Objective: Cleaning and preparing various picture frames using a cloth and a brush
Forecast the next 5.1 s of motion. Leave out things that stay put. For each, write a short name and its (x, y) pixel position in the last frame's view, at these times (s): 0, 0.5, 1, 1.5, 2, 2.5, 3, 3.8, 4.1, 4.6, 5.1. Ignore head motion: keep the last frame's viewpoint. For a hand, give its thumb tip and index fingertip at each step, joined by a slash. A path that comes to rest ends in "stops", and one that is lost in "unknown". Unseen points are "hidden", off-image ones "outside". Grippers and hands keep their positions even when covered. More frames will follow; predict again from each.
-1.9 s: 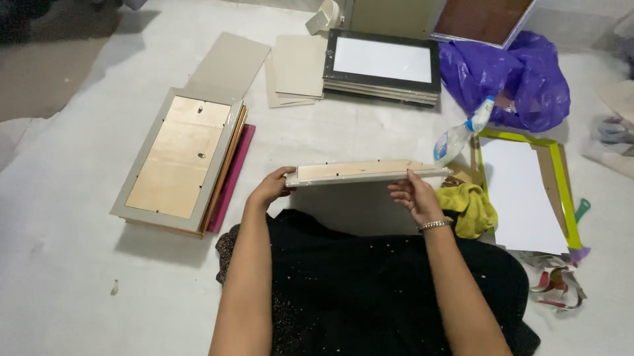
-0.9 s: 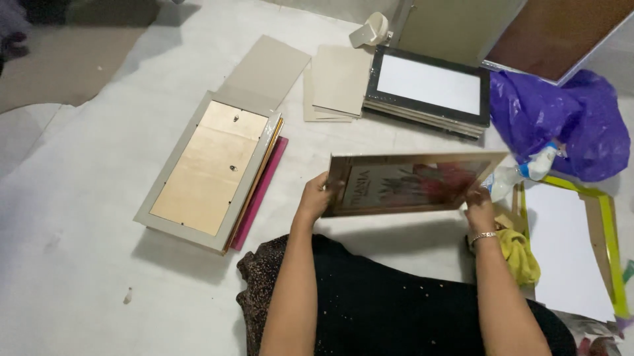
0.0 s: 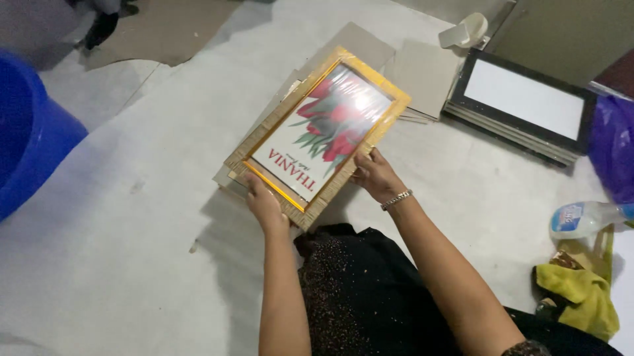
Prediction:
gold picture frame with tulip print: (319, 134) (284, 142) (279, 143) (293, 137) (286, 152) stops
black picture frame: (524, 100) (524, 100) (524, 100) (524, 100) (524, 100) (524, 100) (514, 106) (510, 109) (514, 112) (476, 214) (458, 220)
left hand: (250, 161)/(258, 170) (218, 171)/(232, 177) (233, 179)/(225, 185) (280, 169)/(242, 175) (429, 183)/(422, 155) (410, 192)/(395, 178) (417, 192)/(402, 181) (420, 191)/(408, 184) (417, 188)/(405, 182) (393, 186)/(387, 187) (387, 209)/(379, 195)
right hand: (356, 150)/(358, 144) (316, 147)/(318, 144) (322, 154)/(334, 148) (433, 213)/(431, 207) (479, 232)/(473, 229) (567, 170)/(572, 164) (577, 157)/(574, 163) (579, 155)/(565, 164) (596, 158)/(571, 175) (547, 271)/(534, 271) (513, 272)/(519, 280)

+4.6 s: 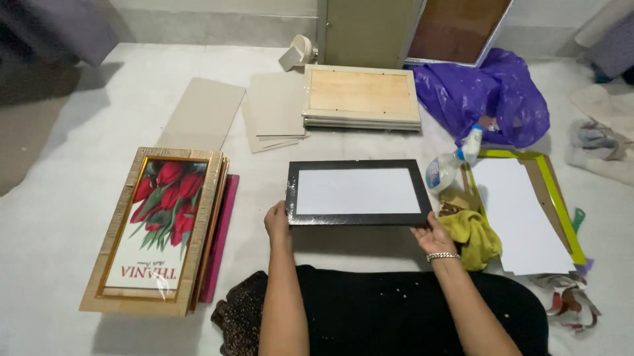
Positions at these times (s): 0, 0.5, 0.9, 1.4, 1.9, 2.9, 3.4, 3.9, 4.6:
black picture frame: (358, 192) (353, 201) stops
wide wooden paintbrush: (452, 208) (452, 208) (452, 208) (452, 208) (452, 208) (326, 217) (360, 219) (307, 218) (307, 201)
yellow cloth: (471, 236) (471, 236) (466, 225) (462, 215) (471, 221) (442, 226) stops
left hand: (284, 200)/(281, 202) (295, 219)/(284, 210) (295, 224)/(281, 220) (295, 224)/(275, 223) (302, 228)/(286, 223) (280, 217)/(246, 230) (286, 217)/(247, 230) (276, 218)/(248, 231) (281, 221)/(245, 231)
right hand: (431, 209)/(425, 213) (413, 221)/(422, 224) (439, 215)/(436, 204) (454, 217)/(461, 208) (433, 221)/(440, 214) (338, 212)/(339, 203) (358, 213)/(365, 211) (306, 217)/(309, 212) (310, 200)/(310, 191)

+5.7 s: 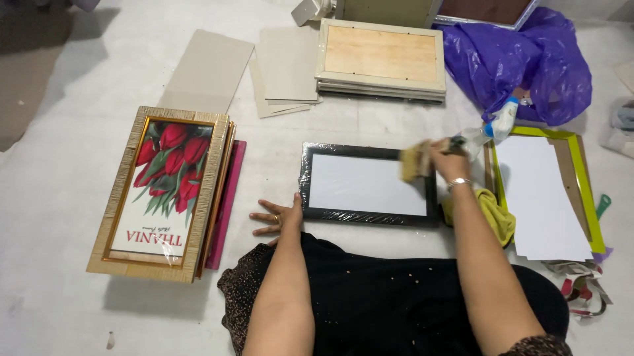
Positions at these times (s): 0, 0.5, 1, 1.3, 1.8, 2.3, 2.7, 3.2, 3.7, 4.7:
wide wooden paintbrush: (426, 158) (320, 160) (372, 176) (342, 191) (427, 208) (395, 184) (417, 122) (376, 126) (335, 132) (417, 156)
left hand: (295, 193)/(259, 202) (294, 194)/(258, 203) (291, 191)/(259, 202) (285, 189)/(259, 201) (304, 193)/(259, 203) (303, 193)/(258, 202) (304, 192)/(258, 202) (294, 190)/(258, 202) (284, 188)/(259, 202) (287, 190)/(259, 204)
right hand: (422, 149)/(428, 148) (320, 159)/(322, 151) (390, 170)/(387, 165) (344, 188)/(346, 182) (436, 202)/(434, 191) (405, 181)/(400, 168) (405, 132)/(412, 126) (366, 131)/(375, 130) (333, 136)/(338, 135) (423, 151)/(431, 151)

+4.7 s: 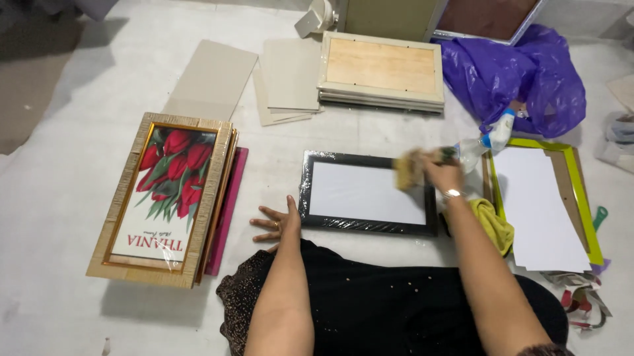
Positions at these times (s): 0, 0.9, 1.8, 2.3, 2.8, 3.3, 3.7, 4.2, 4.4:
wide wooden paintbrush: (418, 166) (451, 190) (356, 215) (440, 215) (399, 192) (375, 165) (358, 137) (326, 136) (306, 177)
right hand: (423, 161)/(432, 161) (445, 185)/(450, 187) (353, 209)/(354, 204) (440, 211)/(439, 202) (408, 187)/(409, 185) (386, 166)/(383, 159) (365, 147)/(368, 144) (333, 146)/(337, 142) (315, 170)/(321, 167)

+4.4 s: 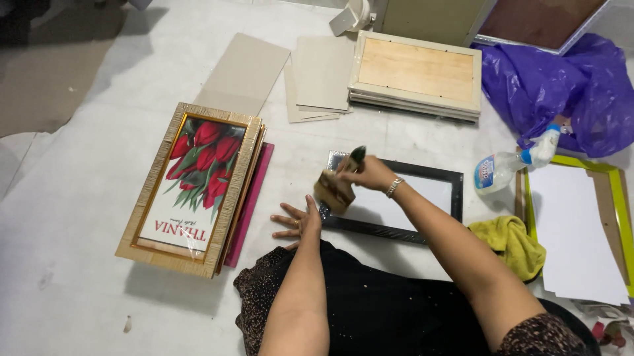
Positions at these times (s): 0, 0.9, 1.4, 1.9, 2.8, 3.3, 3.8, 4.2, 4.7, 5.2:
wide wooden paintbrush: (339, 184) (507, 208) (413, 216) (393, 231) (560, 243) (548, 239) stops
clear spray bottle: (509, 164) (509, 164) (509, 164) (509, 164) (509, 164) (513, 167) (500, 208) (450, 249) (431, 233) (508, 167)
right hand: (339, 172)/(345, 170) (471, 194)/(478, 198) (398, 203)/(402, 203) (372, 219)/(379, 215) (483, 228)/(487, 224) (512, 169)/(538, 165) (511, 173)/(517, 168) (427, 215)/(436, 218) (415, 193)/(424, 188) (506, 156)/(526, 156)

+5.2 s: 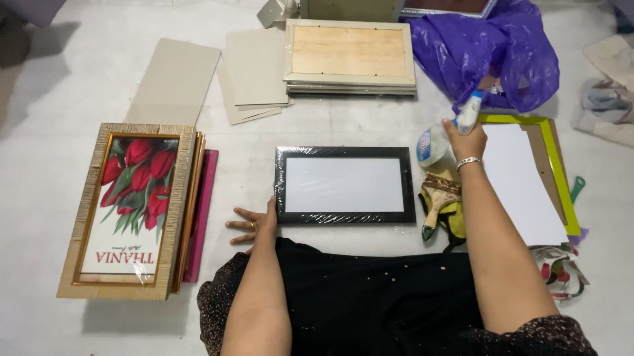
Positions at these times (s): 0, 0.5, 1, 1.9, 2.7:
yellow cloth: (454, 216) (455, 218) (446, 203) (317, 167) (300, 173)
right hand: (443, 125)/(461, 123) (448, 208)/(469, 188) (465, 191)/(466, 176) (314, 176)/(309, 159) (288, 182)/(286, 164)

